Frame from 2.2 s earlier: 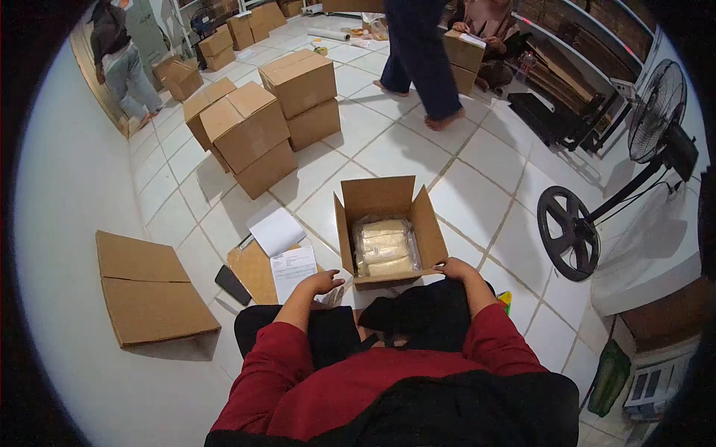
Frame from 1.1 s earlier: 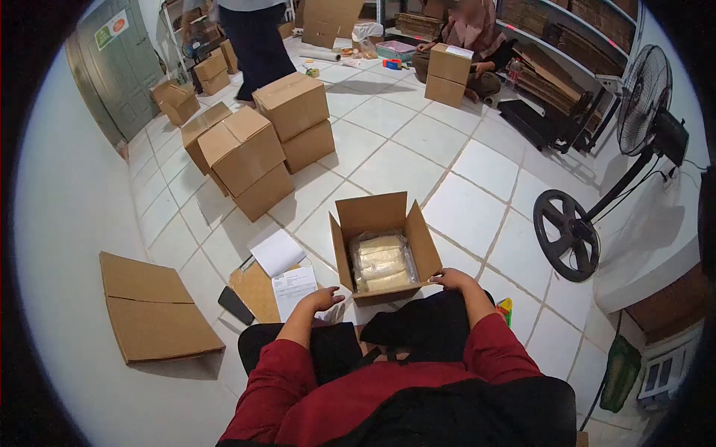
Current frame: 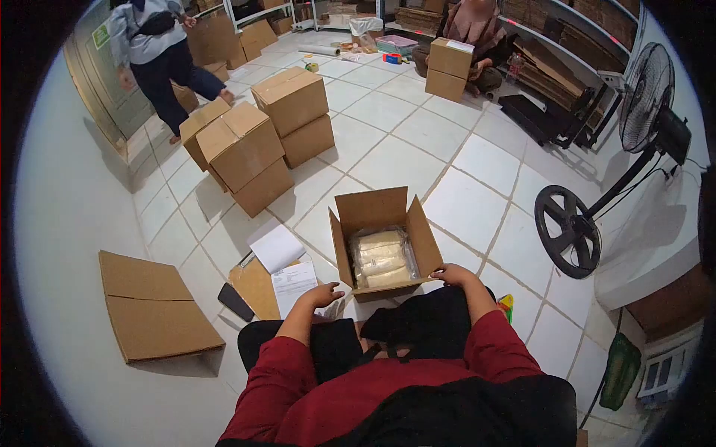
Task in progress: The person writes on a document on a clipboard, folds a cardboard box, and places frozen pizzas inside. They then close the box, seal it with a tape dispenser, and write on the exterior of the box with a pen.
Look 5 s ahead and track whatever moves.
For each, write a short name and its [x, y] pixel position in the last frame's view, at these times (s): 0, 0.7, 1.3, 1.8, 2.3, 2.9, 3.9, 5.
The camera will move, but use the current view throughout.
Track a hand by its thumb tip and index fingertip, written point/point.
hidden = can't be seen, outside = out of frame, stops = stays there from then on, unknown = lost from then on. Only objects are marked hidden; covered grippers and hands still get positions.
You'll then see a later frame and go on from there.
open cardboard box with wrapped food: [381, 246] [382, 246] [382, 246] [431, 209] [470, 138] [462, 71] stops
right hand: [430, 275]/[433, 272] [429, 275]/[432, 272] [401, 321]/[406, 308] [406, 242]/[437, 241] [452, 159]/[469, 158] [451, 277]/[454, 266] [463, 276]/[467, 271] [441, 301]/[438, 296]

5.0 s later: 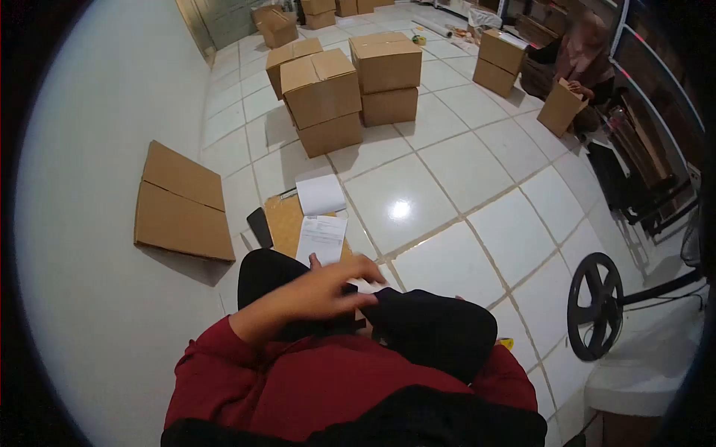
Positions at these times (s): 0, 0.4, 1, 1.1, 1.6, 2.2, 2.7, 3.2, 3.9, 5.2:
brown clipboard: [300, 229] [300, 229] [300, 229] [300, 229] [296, 221] [236, 160] [435, 282] [438, 291] stops
white printed paper document: [321, 231] [321, 231] [321, 231] [321, 231] [309, 232] [252, 180] [439, 306] [432, 315] stops
pen: hidden [512, 260] [416, 245] [392, 240] [341, 241] [305, 143] [535, 342] [500, 348] [483, 354] [483, 353]
left hand: [373, 294]/[382, 285] [289, 170]/[287, 169] [299, 254]/[302, 242] [298, 253]/[300, 238] [285, 241]/[266, 231] [212, 180]/[223, 178] [405, 284]/[412, 276] [409, 291]/[411, 287] [411, 294]/[413, 284] [411, 294]/[412, 290]
right hand: [449, 312]/[448, 305] [507, 276]/[510, 274] [404, 239]/[404, 239] [381, 232]/[383, 242] [331, 248]/[345, 247] [278, 160]/[300, 149] [540, 319]/[534, 312] [490, 326]/[496, 324] [466, 333]/[471, 336] [467, 333]/[472, 337]

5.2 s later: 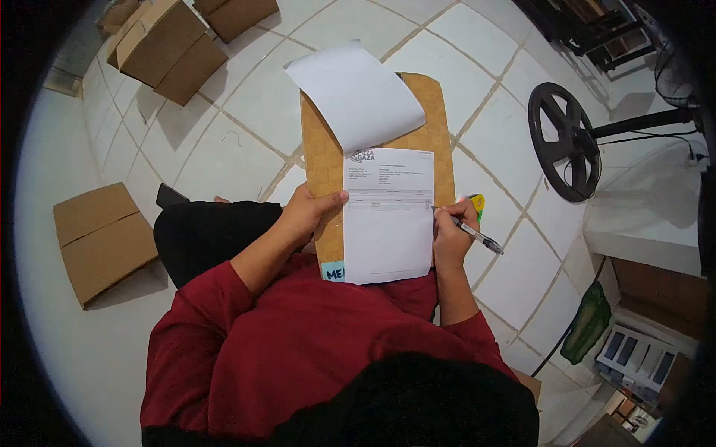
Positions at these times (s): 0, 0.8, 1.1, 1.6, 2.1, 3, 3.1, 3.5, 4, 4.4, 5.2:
brown clipboard: [378, 179] [377, 177] [377, 178] [378, 179] [331, 159] [183, 170] [185, 177] stops
white printed paper document: [387, 210] [388, 210] [388, 211] [388, 211] [347, 189] [197, 171] [202, 178] [206, 170] [206, 170] [206, 170] [235, 153]
pen: [469, 230] [470, 230] [469, 229] [469, 229] [507, 219] [322, 108] [324, 106] [252, 47] [228, 33] [267, 42] [222, 153]
taped cardboard box: [157, 40] [157, 40] [157, 40] [157, 40] [157, 40] [157, 40] [157, 40] [157, 40] [162, 29] [181, 38] [208, 46]
taped cardboard box: [190, 73] [190, 73] [190, 73] [190, 73] [190, 73] [190, 73] [190, 73] [190, 73] [189, 66] [198, 102] [187, 101]
left hand: [345, 194]/[346, 187] [345, 194]/[347, 186] [345, 194]/[347, 186] [345, 197]/[345, 185] [285, 185]/[291, 171] [170, 193]/[173, 189] [174, 196]/[178, 194] [135, 126]/[127, 118] [170, 89]/[153, 82] [197, 120]/[177, 98] [227, 178]/[227, 163]
right hand: [439, 212]/[447, 215] [439, 214]/[447, 217] [438, 214]/[446, 219] [439, 214]/[447, 219] [486, 200]/[493, 207] [297, 118]/[305, 113] [298, 116]/[306, 110] [249, 52]/[249, 45] [222, 40]/[221, 33] [259, 42]/[258, 38] [226, 140]/[215, 127]

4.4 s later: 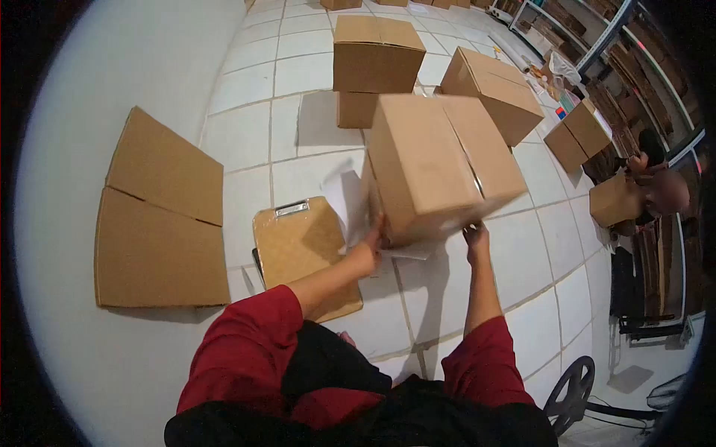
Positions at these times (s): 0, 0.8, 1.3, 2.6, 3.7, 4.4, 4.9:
white printed paper document: [364, 223] [365, 291] [323, 289] [293, 256] [334, 266] stops
pen: [472, 228] [381, 313] [407, 317] [360, 301] [344, 290] [549, 311] [575, 340]
taped cardboard box: [442, 165] [468, 231] [468, 231] [468, 231] [468, 231] [468, 231] [495, 290]
taped cardboard box: [386, 227] [393, 233] [401, 243] [428, 236] stops
left hand: [375, 249]/[377, 207] [351, 312]/[363, 302] [288, 298]/[291, 289] [312, 254]/[310, 245] [340, 232]/[339, 226] [400, 180]/[406, 171] [485, 359]/[468, 311]
right hand: [468, 221]/[468, 212] [394, 308]/[393, 285] [420, 314]/[419, 290] [353, 311]/[341, 304] [341, 286]/[336, 264] [561, 296]/[562, 289] [558, 327]/[546, 317]

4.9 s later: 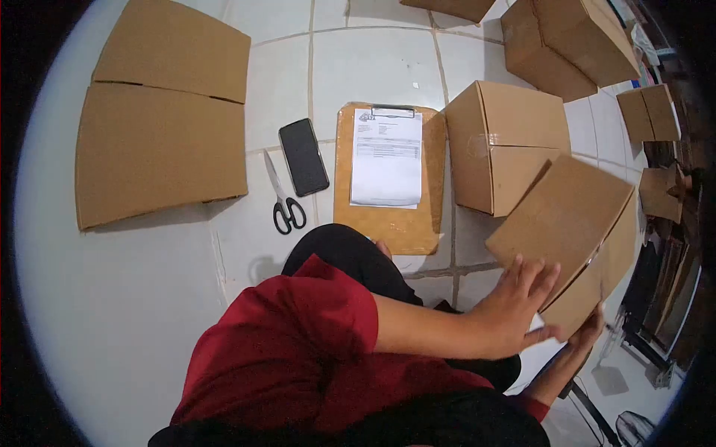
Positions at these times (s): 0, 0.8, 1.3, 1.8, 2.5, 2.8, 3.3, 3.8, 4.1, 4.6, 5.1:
pen: [610, 327] hidden hidden [547, 346] [550, 304] [551, 285] [549, 285] [548, 287] [549, 287] [576, 280] [510, 293]
taped cardboard box: [568, 240] [521, 274] [544, 279] [527, 275] [533, 261] stops
black smartphone: [303, 156] [303, 156] [303, 156] [303, 156] [306, 156] [301, 156] [395, 98] [372, 191] [369, 195] [361, 195] [361, 195]
black-handled scissors: [283, 201] [283, 201] [283, 201] [283, 201] [283, 201] [283, 201] [283, 201] [283, 201] [283, 201] [283, 201] [326, 189]
left hand: [552, 329]/[552, 262] [506, 326]/[515, 295] [518, 268]/[541, 245] [361, 139]/[366, 142] [321, 189]/[281, 162] [319, 168]/[278, 134] [374, 122]/[408, 84] [349, 212]/[387, 188] [366, 215]/[385, 178] [307, 206]/[299, 190] [345, 220]/[336, 161]
right hand: [601, 305]/[593, 287] [540, 338]/[537, 333] [559, 327]/[549, 326] [544, 334]/[536, 336] [568, 309]/[572, 307] [560, 274]/[569, 274] [560, 273]/[567, 273] [559, 273]/[567, 274] [559, 273]/[567, 274] [575, 274]/[581, 272] [505, 298]/[508, 272]

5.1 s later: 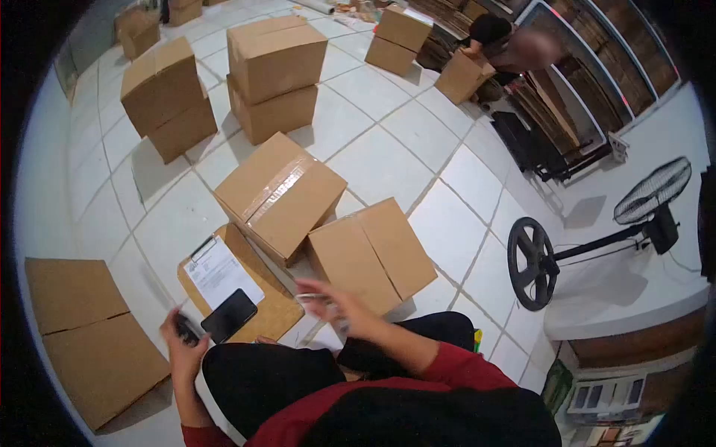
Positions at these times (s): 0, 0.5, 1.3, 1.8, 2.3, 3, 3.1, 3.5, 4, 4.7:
pen: [314, 296] [486, 257] [419, 216] [426, 233] [424, 242] [414, 246] [419, 242] [417, 242] [414, 240] [412, 221]
taped cardboard box: [371, 259] [371, 260] [376, 263] [393, 265] [397, 266] [378, 279] [373, 282] [370, 280] [372, 274] [388, 265]
taped cardboard box: [280, 196] [280, 196] [280, 196] [280, 196] [272, 181] stops
black-handled scissors: [186, 329] [461, 258] [445, 148] stops
left hand: [206, 338]/[175, 310] [374, 306]/[373, 281] [382, 329]/[385, 309] [289, 249]/[277, 224] [312, 233]/[307, 212] [322, 250]/[312, 225] [316, 243]/[307, 220] [334, 256]/[317, 230] [335, 259]/[316, 235] [341, 263]/[321, 244]
right hand: [310, 303]/[300, 286] [465, 255]/[459, 254] [399, 207]/[397, 212] [405, 224]/[404, 227] [408, 233]/[409, 238] [406, 233]/[406, 236] [407, 232]/[408, 234] [412, 231]/[412, 233] [403, 230]/[404, 234] [399, 210]/[398, 214]

